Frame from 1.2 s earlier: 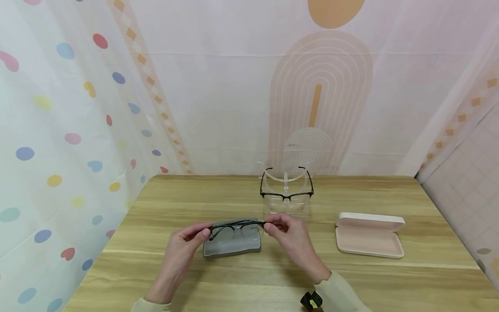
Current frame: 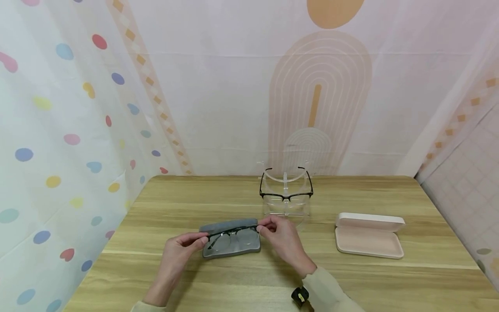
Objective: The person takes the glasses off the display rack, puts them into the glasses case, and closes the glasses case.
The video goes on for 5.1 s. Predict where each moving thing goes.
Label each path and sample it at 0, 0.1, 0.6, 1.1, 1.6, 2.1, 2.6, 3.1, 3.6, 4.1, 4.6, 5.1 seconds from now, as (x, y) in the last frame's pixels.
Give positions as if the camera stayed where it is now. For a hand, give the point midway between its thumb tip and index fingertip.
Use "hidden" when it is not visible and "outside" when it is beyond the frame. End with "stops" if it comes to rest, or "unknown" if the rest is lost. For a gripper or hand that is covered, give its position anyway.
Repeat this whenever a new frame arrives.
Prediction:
left hand: (197, 234) (197, 234) (198, 236) (198, 238) (198, 240) (197, 240) (197, 239) (183, 229) (185, 219) (193, 221) (194, 223) (194, 226)
right hand: (246, 226) (246, 226) (245, 230) (245, 231) (244, 234) (244, 234) (246, 234) (251, 226) (242, 217) (239, 217) (237, 219) (236, 222)

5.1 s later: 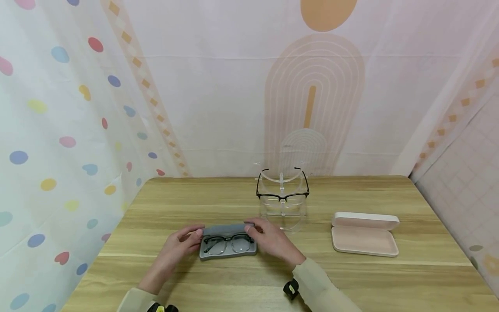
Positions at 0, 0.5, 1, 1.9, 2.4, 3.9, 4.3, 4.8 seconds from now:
left hand: (191, 228) (192, 231) (192, 233) (192, 241) (192, 243) (186, 231) (194, 225) (208, 220)
right hand: (233, 223) (233, 227) (233, 230) (232, 237) (233, 240) (241, 233) (253, 231) (274, 221)

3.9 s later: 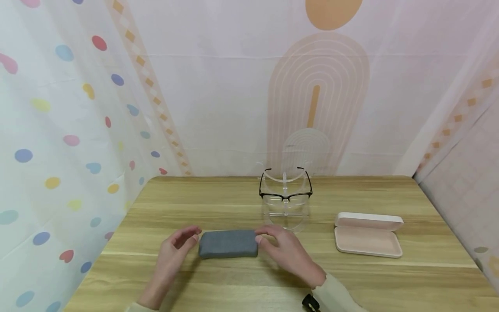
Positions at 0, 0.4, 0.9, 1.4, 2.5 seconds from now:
left hand: (189, 230) (196, 225) (210, 219) (224, 211) (241, 193)
right hand: (244, 233) (256, 230) (277, 221) (297, 209) (306, 187)

